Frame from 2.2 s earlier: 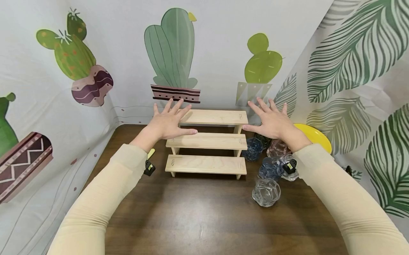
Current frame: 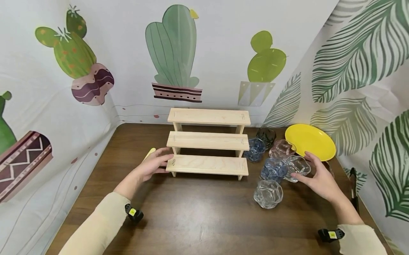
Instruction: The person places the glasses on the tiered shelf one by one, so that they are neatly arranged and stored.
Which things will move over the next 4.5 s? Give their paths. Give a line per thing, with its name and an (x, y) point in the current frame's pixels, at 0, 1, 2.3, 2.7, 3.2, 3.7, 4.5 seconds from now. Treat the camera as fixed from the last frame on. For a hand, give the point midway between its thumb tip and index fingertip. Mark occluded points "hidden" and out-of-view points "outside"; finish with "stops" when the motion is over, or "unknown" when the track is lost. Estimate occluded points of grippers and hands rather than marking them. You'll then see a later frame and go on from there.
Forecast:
clear glass: (295, 169) (296, 168) (310, 150) (294, 136) (259, 120) (226, 109) (195, 106)
right hand: (302, 163) (297, 166) (310, 147) (295, 132) (259, 115) (225, 104) (193, 101)

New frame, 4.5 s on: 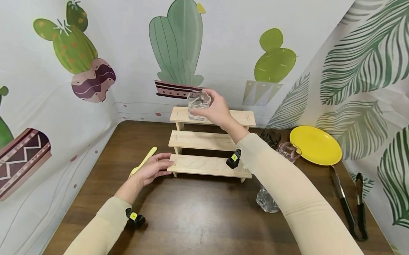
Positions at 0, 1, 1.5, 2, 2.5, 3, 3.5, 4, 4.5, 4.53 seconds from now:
blue glass: (279, 174) (279, 174) (279, 174) (279, 174) (279, 174) (279, 173) (278, 172) (280, 172) (283, 165) (284, 164)
right hand: (197, 100) (210, 103) (257, 122) (279, 154) (281, 167) (282, 169) (280, 169) (281, 168) (284, 162) (284, 162)

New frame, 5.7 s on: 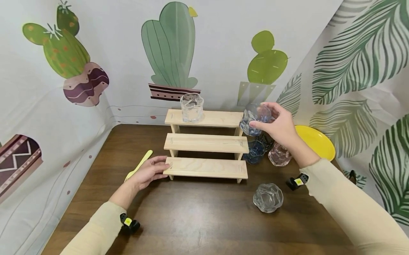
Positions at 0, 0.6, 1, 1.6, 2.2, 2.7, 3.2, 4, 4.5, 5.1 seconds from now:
blue glass: (255, 120) (238, 109) (231, 110) stops
clear glass: (268, 198) (268, 198) (268, 198) (268, 198) (268, 198) (268, 198) (268, 198) (269, 197) (268, 198) (264, 188)
right hand: (257, 114) (238, 104) (232, 104) (231, 103) (235, 102) (254, 109) (270, 166) (269, 196) (270, 198) (266, 187)

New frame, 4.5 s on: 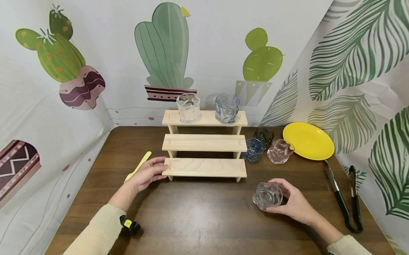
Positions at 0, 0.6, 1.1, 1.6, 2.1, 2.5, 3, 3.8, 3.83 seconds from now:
clear glass: (267, 196) (263, 187) (255, 168) (233, 150) (209, 142) (199, 139) (191, 137) stops
right hand: (269, 196) (265, 185) (257, 168) (235, 149) (211, 140) (199, 137) (190, 135) stops

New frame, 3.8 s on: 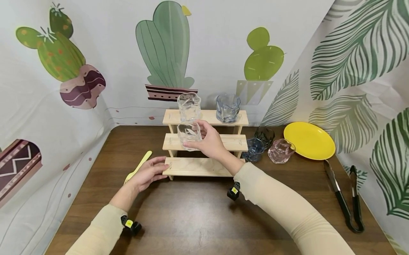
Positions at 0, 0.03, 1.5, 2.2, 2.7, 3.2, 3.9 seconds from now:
right hand: (189, 133) (189, 133) (259, 148) (256, 147) (254, 147) (254, 149) (261, 151)

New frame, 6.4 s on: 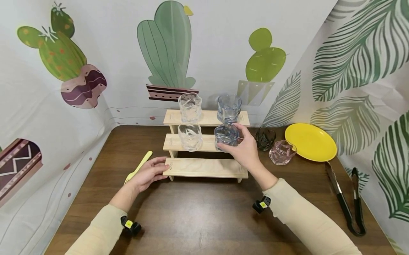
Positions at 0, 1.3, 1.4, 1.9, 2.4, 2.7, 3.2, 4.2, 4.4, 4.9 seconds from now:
pink glass: (282, 152) (282, 152) (282, 152) (282, 152) (282, 152) (282, 152) (283, 153) (275, 161) (266, 165) (233, 173)
right hand: (226, 133) (270, 136) (277, 137) (287, 145) (286, 149) (286, 149) (286, 149) (277, 158) (267, 163) (234, 171)

